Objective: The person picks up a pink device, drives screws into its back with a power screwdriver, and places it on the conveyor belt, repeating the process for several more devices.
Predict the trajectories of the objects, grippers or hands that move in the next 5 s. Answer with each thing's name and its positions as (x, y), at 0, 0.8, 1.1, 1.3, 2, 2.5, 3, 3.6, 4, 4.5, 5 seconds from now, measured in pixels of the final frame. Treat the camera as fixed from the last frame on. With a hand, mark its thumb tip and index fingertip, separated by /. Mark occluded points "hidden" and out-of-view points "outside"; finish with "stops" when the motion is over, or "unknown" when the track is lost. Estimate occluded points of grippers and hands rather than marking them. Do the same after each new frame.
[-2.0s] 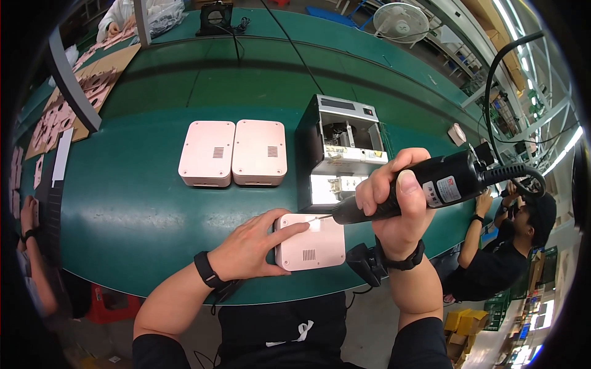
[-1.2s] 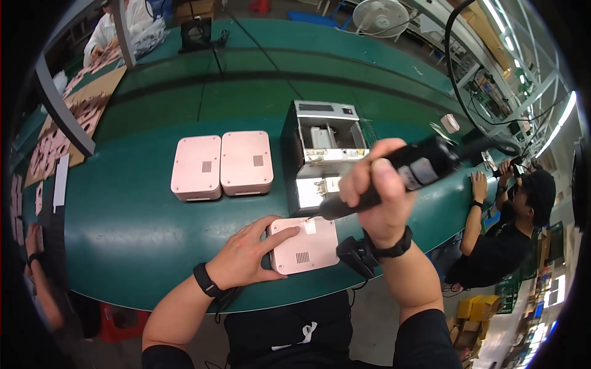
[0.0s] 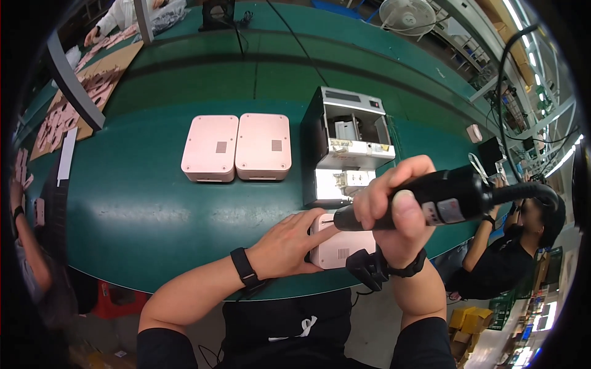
black power screwdriver: (420, 202) (412, 212) (424, 206) (425, 197) (432, 164) (442, 174) (441, 167) (458, 248) (447, 245) (466, 208) (441, 184)
pink square device: (344, 241) (342, 239) (340, 241) (337, 243) (332, 235) stops
left hand: (316, 267)/(340, 227) (315, 269)/(338, 230) (311, 268)/(341, 230) (309, 269)/(340, 231) (304, 263)/(329, 221) stops
right hand: (399, 195)/(395, 174) (389, 215)/(388, 185) (417, 201)/(405, 180) (429, 186)/(409, 173) (419, 141)/(414, 138) (431, 150)/(425, 148) (433, 141)/(425, 141) (462, 246)/(450, 226) (447, 244)/(438, 226) (472, 197)/(459, 181) (442, 164)/(430, 156)

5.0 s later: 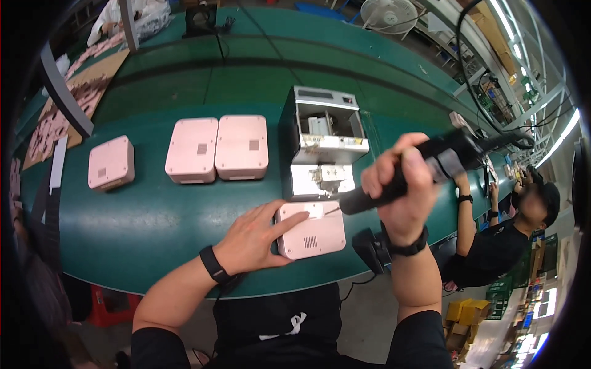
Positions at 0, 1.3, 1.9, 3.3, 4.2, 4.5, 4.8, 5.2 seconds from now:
black power screwdriver: (416, 171) (403, 254) (412, 170) (347, 280) (369, 336) (393, 321) (407, 297) (405, 280)
pink square device: (310, 229) (310, 226) (308, 230) (303, 228) (392, 221) (433, 160) stops
left hand: (287, 259)/(308, 213) (287, 256)/(310, 212) (288, 256)/(308, 214) (295, 253)/(311, 214) (375, 202)/(365, 226) (404, 191)/(396, 202) (326, 237)/(328, 213) (130, 155)/(114, 129)
right hand: (415, 150)/(403, 144) (398, 262)/(395, 229) (401, 146)/(392, 138) (327, 324)/(339, 258) (336, 326)/(357, 312) (352, 319)/(374, 297) (395, 310)/(397, 280) (400, 282)/(399, 260)

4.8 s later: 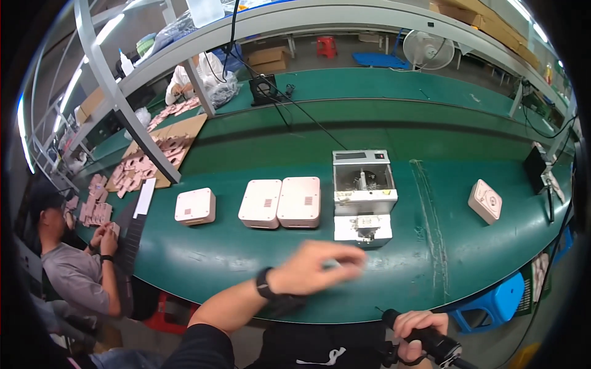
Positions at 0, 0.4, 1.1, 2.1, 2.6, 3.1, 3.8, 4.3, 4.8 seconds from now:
black power screwdriver: (427, 339) (427, 322) (412, 290) (420, 210) (418, 239) (414, 227) (421, 206) (389, 221) (384, 221)
pink square device: (195, 206) (195, 206) (297, 280) (327, 270) (329, 271) (329, 267) stops
left hand: (356, 275)/(362, 256) (214, 202)/(201, 181) (305, 311)/(310, 266) (324, 301)/(339, 263) (323, 304)/(340, 267) (322, 301)/(339, 264) (324, 301)/(343, 262) stops
right hand: (409, 349)/(423, 322) (418, 322)/(428, 303) (388, 283)/(406, 270) (410, 187)/(407, 187) (411, 223)/(409, 215) (398, 218)/(400, 210) (420, 185)/(413, 184) (384, 210)/(383, 200) (376, 213)/(378, 205)

